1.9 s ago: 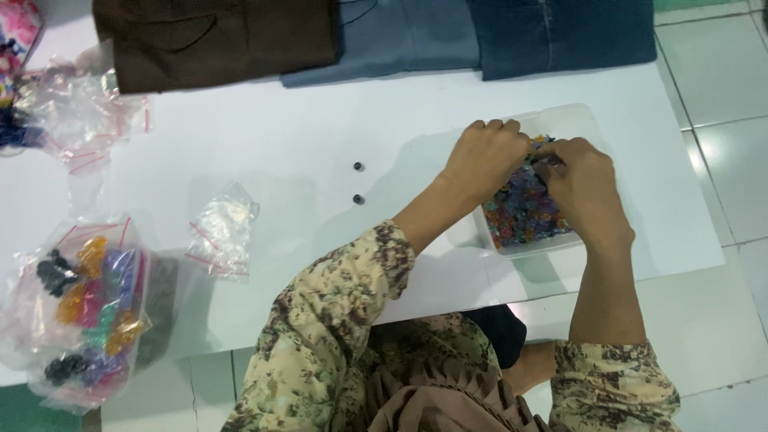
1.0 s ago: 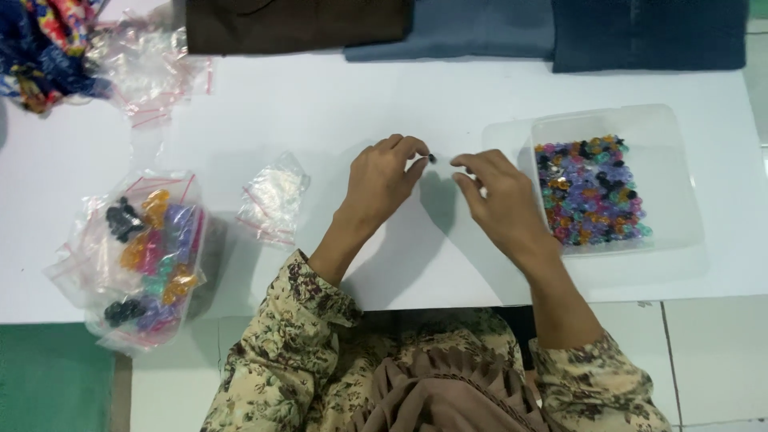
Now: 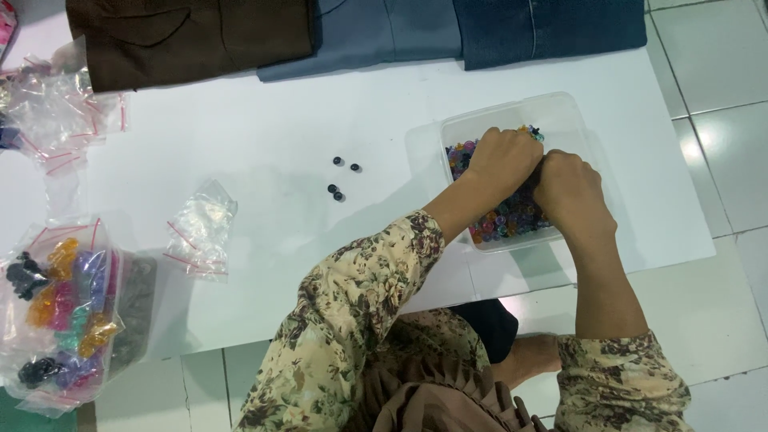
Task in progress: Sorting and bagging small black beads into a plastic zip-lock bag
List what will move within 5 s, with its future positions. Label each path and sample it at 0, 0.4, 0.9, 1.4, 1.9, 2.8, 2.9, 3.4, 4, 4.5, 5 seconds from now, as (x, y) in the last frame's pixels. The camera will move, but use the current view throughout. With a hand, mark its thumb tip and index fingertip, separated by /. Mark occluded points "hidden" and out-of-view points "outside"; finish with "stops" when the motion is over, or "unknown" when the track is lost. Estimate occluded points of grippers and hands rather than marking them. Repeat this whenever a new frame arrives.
small black bead: hidden hidden hidden hidden hidden hidden hidden hidden (380, 164) (361, 171) (361, 171)
small black bead: hidden hidden hidden hidden hidden hidden hidden hidden (414, 184) (368, 184) (329, 185)
left hand: (517, 148)/(518, 164) (516, 145)/(519, 163) (521, 149)/(524, 164) (511, 143)/(513, 155) (436, 167)/(445, 151) (468, 174)/(472, 163) (493, 171)/(497, 176) (507, 159)/(512, 174) (371, 174)/(368, 163) (339, 178)/(335, 168) (479, 170)/(485, 184)
right hand: (545, 183)/(550, 185) (541, 187)/(549, 188) (554, 176)/(544, 170) (543, 174)/(537, 165) (475, 166)/(478, 150) (503, 165)/(501, 154) (539, 166)/(534, 162) (560, 192)/(547, 196) (402, 190)/(409, 184) (364, 199)/(361, 186) (524, 192)/(518, 192)

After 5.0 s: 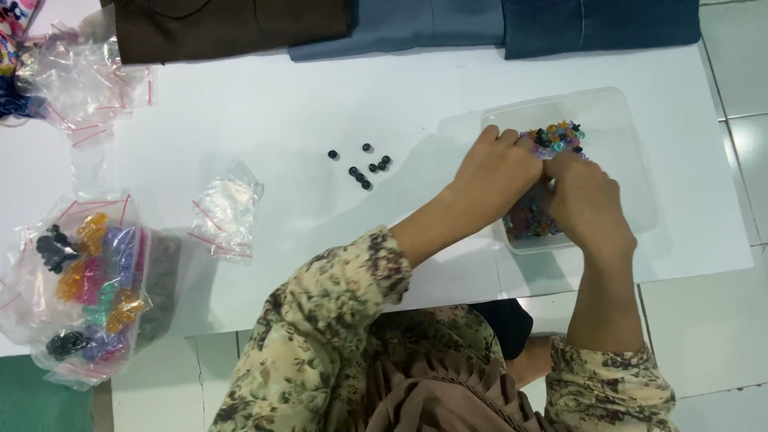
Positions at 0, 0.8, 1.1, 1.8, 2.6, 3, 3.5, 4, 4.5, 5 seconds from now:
small clear zip-lock bag: hidden hidden hidden hidden hidden hidden hidden hidden (227, 211) (235, 227)
small black bead: hidden hidden (407, 160) (399, 166) (390, 172) stops
small black bead: hidden hidden (449, 179) (418, 182) (389, 184) stops
small black bead: hidden hidden hidden hidden hidden hidden (390, 177) (340, 182) (293, 187) (293, 187)
small black bead: hidden hidden hidden hidden hidden hidden (467, 167) (405, 182) (354, 194) (354, 194)
left hand: (511, 165)/(517, 180) (507, 160)/(514, 151) (399, 168)/(400, 157) (461, 165)/(465, 157) (505, 156)/(508, 166) (511, 144)/(517, 146) (393, 179)/(393, 171) (319, 182)/(314, 172) (234, 283)/(223, 274) (235, 281)/(226, 273)
right hand: (558, 191)/(550, 189) (541, 171)/(539, 165) (455, 188)/(447, 178) (487, 162)/(483, 155) (550, 180)/(547, 176) (549, 168)/(546, 165) (481, 174)/(476, 158) (341, 179)/(337, 167) (220, 240)/(216, 215) (223, 227)/(226, 224)

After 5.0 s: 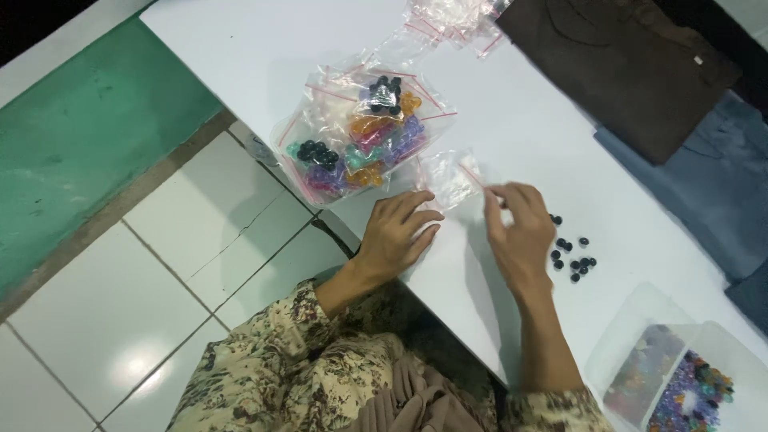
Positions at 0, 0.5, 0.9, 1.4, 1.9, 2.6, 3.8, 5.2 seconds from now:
small clear zip-lock bag: (494, 200) (585, 243) (586, 236) (583, 233) (570, 233) (557, 217) (559, 222) (560, 228)
left hand: (437, 226)/(440, 216) (582, 234)/(581, 226) (573, 219)/(565, 217) (583, 233)/(564, 230) (553, 256)/(592, 216) (562, 235)/(582, 201) (559, 242)/(580, 207) (557, 249)/(582, 215)
right hand: (489, 192)/(489, 191) (619, 245)/(607, 238) (600, 247)/(609, 234) (567, 241)/(584, 236) (559, 245)/(558, 244) (601, 245)/(606, 230) (600, 236)/(604, 226) (585, 239)/(586, 232)

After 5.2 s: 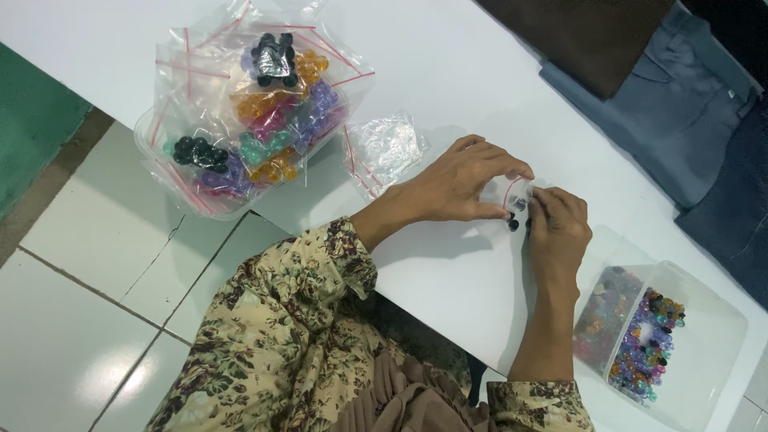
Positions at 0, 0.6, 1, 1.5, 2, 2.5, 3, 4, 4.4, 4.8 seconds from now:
right hand: (535, 199)/(536, 191) (529, 205)/(531, 200) (525, 205)/(523, 195) (536, 199)/(541, 189) (534, 209)/(536, 197) (545, 210)/(550, 198) (502, 223)/(512, 219) (526, 211)/(535, 197) (564, 211)/(570, 200) (539, 217)/(549, 207)

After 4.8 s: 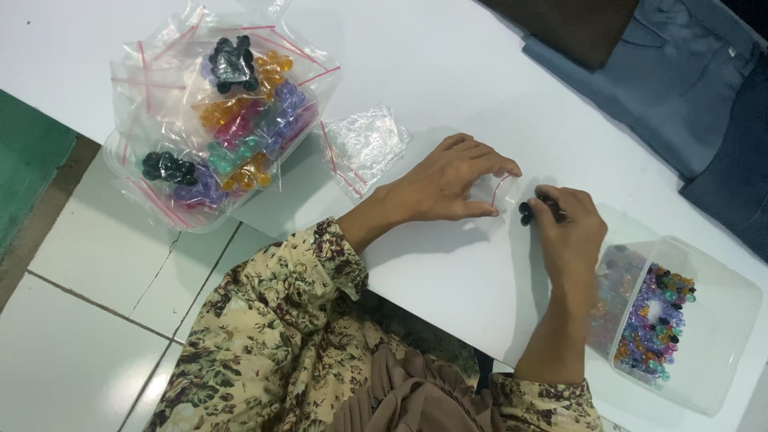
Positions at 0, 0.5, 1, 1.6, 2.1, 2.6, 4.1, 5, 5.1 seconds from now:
left hand: (496, 213)/(517, 171) (496, 214)/(516, 173) (496, 216)/(516, 174) (494, 216)/(517, 173) (495, 214)/(516, 173) (494, 216)/(516, 174) (494, 218)/(516, 177) (512, 177)/(537, 175) (505, 152)/(537, 158)
right hand: (532, 200)/(542, 188) (538, 198)/(534, 188) (524, 199)/(514, 197) (521, 198)/(524, 191) (524, 208)/(529, 195) (519, 202)/(528, 191) (523, 209)/(528, 197) (543, 197)/(546, 187) (529, 198)/(535, 182)

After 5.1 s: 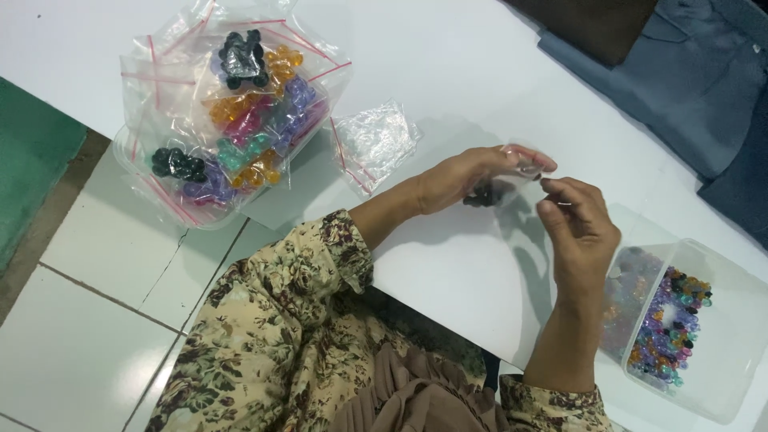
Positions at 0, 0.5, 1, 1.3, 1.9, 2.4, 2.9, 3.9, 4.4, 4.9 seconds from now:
small clear zip-lock bag: (505, 179) (552, 181) (546, 165) (548, 158) (556, 179) (546, 181) (541, 185) (530, 183) (521, 189) (526, 183)
left hand: (519, 151)/(552, 157) (529, 199)/(535, 179) (530, 166)/(532, 166) (529, 159)/(532, 160) (532, 183)/(532, 180) (535, 199)/(529, 192) (535, 202)/(527, 199) (529, 181)/(529, 177) (529, 184)/(528, 177) (529, 176)/(523, 175)
right hand: (542, 199)/(549, 182) (551, 191)/(548, 194) (514, 199)/(514, 210) (522, 196)/(527, 198) (554, 183)/(551, 193) (566, 184)/(562, 190) (557, 183)/(558, 190) (512, 194)/(513, 193) (495, 204)/(496, 207) (533, 194)/(543, 203)

